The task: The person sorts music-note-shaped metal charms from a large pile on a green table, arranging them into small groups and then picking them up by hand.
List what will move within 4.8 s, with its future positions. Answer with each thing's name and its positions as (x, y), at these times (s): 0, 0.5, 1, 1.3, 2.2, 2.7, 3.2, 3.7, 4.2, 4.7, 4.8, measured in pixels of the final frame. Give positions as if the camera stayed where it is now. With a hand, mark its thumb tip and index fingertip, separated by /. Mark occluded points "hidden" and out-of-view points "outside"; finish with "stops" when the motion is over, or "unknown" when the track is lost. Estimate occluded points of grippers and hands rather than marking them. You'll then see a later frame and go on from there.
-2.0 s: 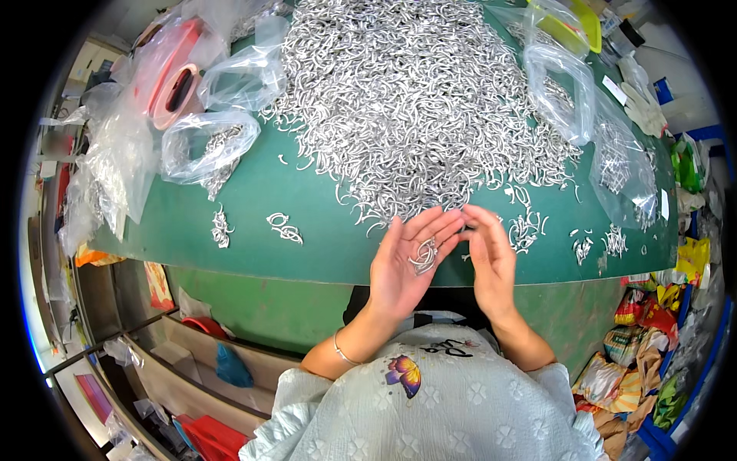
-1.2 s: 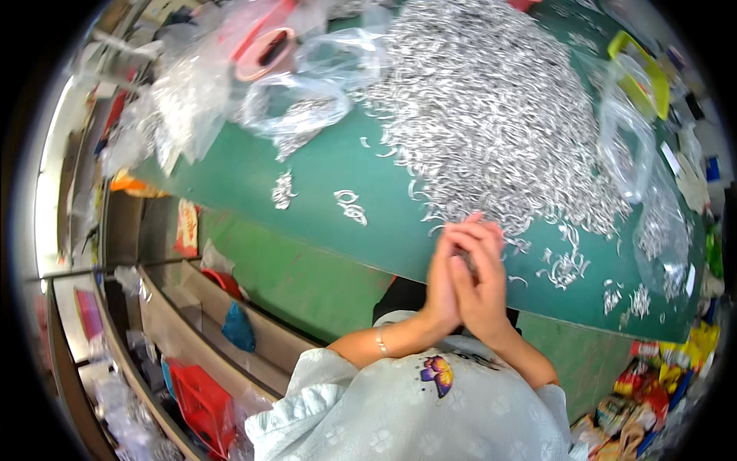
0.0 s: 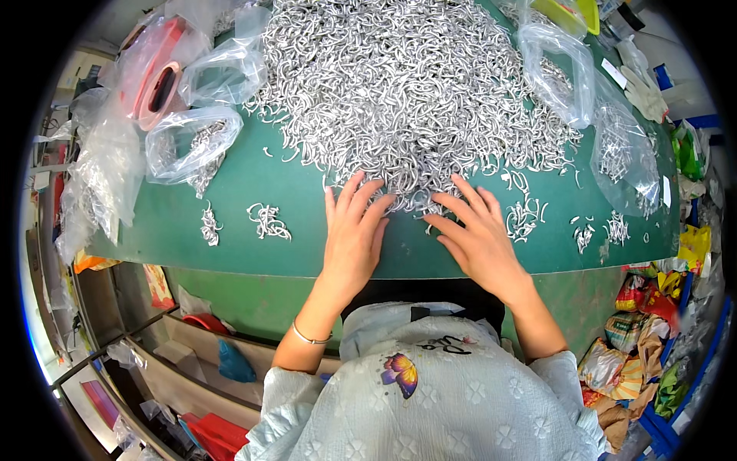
a few curved silver charms: hidden hidden hidden (444, 197) (478, 196) (489, 197) (467, 210) (459, 203) stops
curved silver charm: hidden hidden hidden hidden hidden hidden (443, 207) (424, 207) (426, 209) hidden hidden
left hand: (380, 222)/(392, 199) (391, 241)/(396, 224) (411, 220)/(410, 206) (410, 226)/(412, 210) (390, 238)/(388, 217) (428, 194)/(431, 182) (426, 214)/(427, 206) (408, 214)/(410, 206) (420, 218)/(428, 196) (436, 225)/(452, 209) (438, 226)/(453, 210)
right hand: (445, 239)/(436, 220) (450, 240)/(446, 223) (456, 234)/(455, 218) (442, 219)/(438, 206) (478, 193)/(471, 188) (506, 183)/(493, 173) (483, 207)/(458, 187) (477, 198)/(449, 186) (469, 202)/(451, 182) (460, 211)/(445, 185) (461, 211)/(448, 184)

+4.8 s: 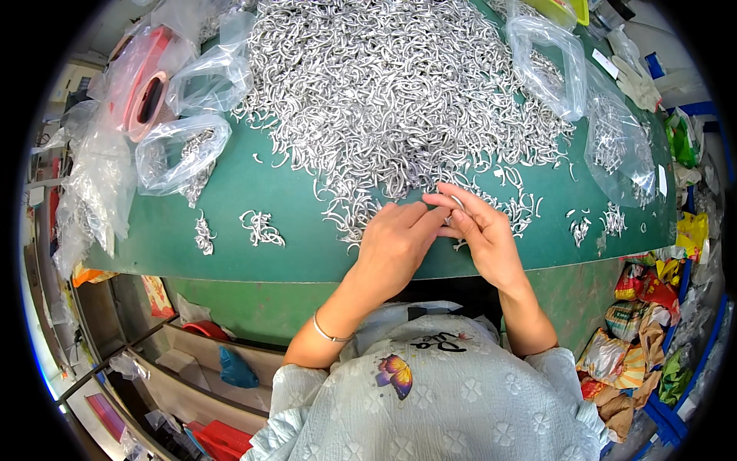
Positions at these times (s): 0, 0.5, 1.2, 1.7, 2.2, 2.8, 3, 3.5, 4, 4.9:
a few curved silver charms: (455, 205) (450, 215) (451, 215) (449, 231) (453, 244) (450, 246) (455, 248) (447, 250) hidden hidden
left hand: (431, 226)/(446, 209) (432, 230)/(441, 220) (436, 231)/(444, 218) (435, 241)/(441, 233) (430, 255)/(443, 242) (437, 261)/(437, 251) (439, 262)/(443, 257) (435, 260)/(438, 250) (421, 259)/(439, 255) (436, 246)/(440, 243)
right hand: (454, 210)/(439, 183) (454, 224)/(451, 221) (460, 219)/(451, 203) (461, 232)/(456, 221) (463, 241)/(457, 232) (462, 240)/(458, 236) (466, 237)/(462, 233) (454, 249)/(448, 244) (455, 257)/(452, 270) (456, 247)/(448, 258)

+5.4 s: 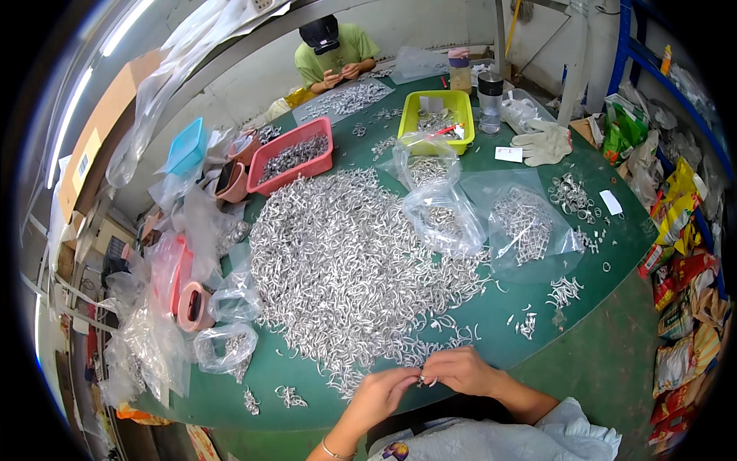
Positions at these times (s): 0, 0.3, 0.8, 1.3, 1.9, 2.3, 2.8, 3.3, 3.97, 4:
a few curved silver charms: (423, 380) (431, 355) (441, 341) (456, 340) (429, 365) (424, 371) (418, 378) (420, 384) hidden hidden
left hand: (411, 377)/(416, 369) (425, 358)/(428, 345) (435, 341)/(438, 341) (447, 341)/(451, 345) (424, 369)/(422, 365) (407, 377)/(412, 365) (408, 381)/(413, 377) (414, 390)/(414, 385) (402, 366)/(406, 364) (403, 364)/(406, 362)
right hand: (430, 376)/(424, 376) (443, 362)/(438, 359) (454, 343)/(450, 338) (465, 338)/(462, 336) (436, 369)/(437, 375) (431, 372)/(430, 379) (420, 376)/(421, 381) (421, 385)/(423, 386) (417, 382)/(427, 378) (415, 383)/(427, 378)

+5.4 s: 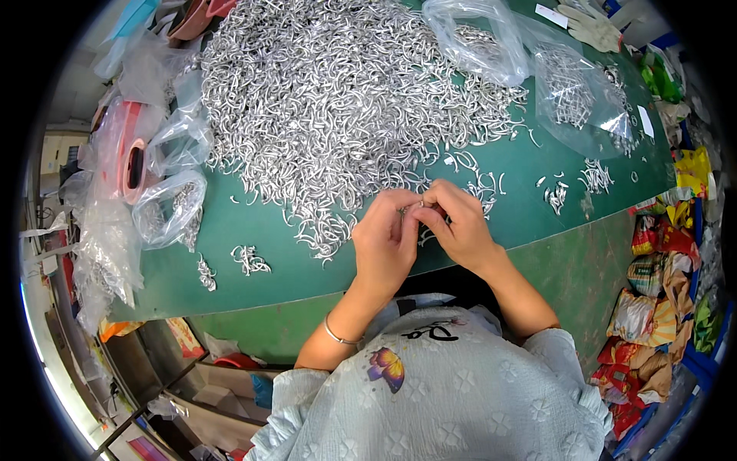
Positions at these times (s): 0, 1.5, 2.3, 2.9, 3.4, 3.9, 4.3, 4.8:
a few curved silver charms: (419, 206) hidden hidden (466, 262) (445, 248) (425, 235) (524, 243) hidden
left hand: (412, 207)/(414, 199) (359, 209)/(363, 200) (355, 240)/(355, 228) (373, 256)/(386, 230) (384, 257)/(398, 231) (411, 263)/(423, 237) (441, 252)/(449, 221) (410, 243)/(422, 230)
right hand: (416, 206)/(425, 207) (441, 300)/(437, 298) (407, 244)/(401, 227) (466, 272)/(458, 277) (447, 229)/(438, 244) (415, 258)/(423, 252) (534, 207)/(520, 224) (477, 206)/(481, 196)

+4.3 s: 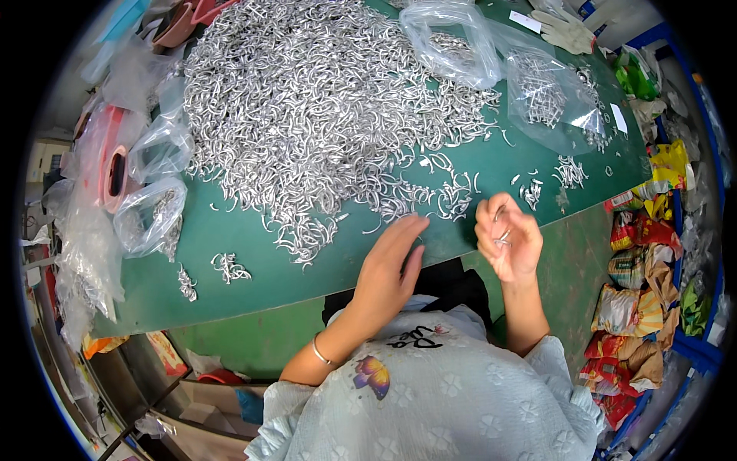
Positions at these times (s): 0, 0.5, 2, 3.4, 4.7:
left hand: (420, 252)/(426, 222) (389, 246)/(400, 232) (387, 249)/(391, 236) (369, 266)/(373, 253) (371, 275)/(365, 266)
right hand: (510, 203)/(497, 220) (454, 207)/(457, 197) (441, 228)/(440, 220) (437, 219)/(431, 208) (406, 246)/(406, 236)

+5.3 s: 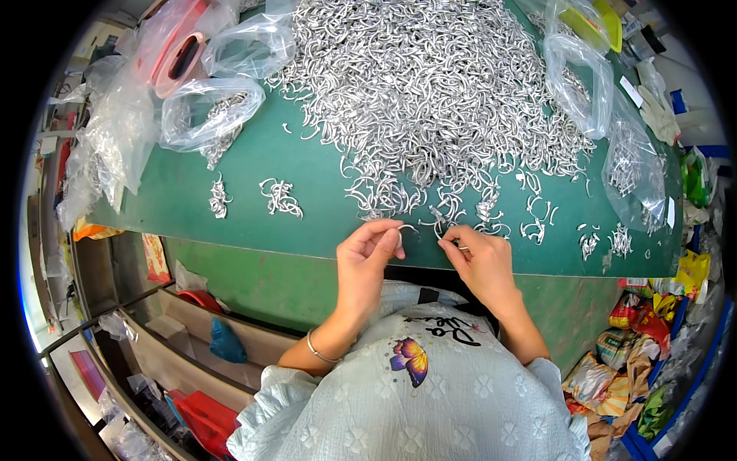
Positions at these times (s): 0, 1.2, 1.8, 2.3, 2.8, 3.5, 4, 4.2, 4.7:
handful of silver note charms: (405, 227) (404, 263) (394, 267) (396, 263) (379, 272) (384, 261) (387, 253) (387, 256) (369, 258)
left hand: (396, 235)/(401, 227) (404, 243)/(420, 251) (396, 237)/(405, 259) (389, 234)/(412, 235) (382, 243)/(392, 267) (373, 232)/(391, 241) (380, 232)/(401, 220) (384, 234)/(400, 219) (372, 241)/(383, 241)
right hand: (443, 243)/(450, 239) (435, 220)/(441, 216) (419, 216)/(430, 209) (422, 233)/(426, 227) (402, 214)/(398, 203) (402, 195)/(412, 189) (422, 213)/(422, 206) (426, 205)/(426, 197) (428, 220)/(433, 210)

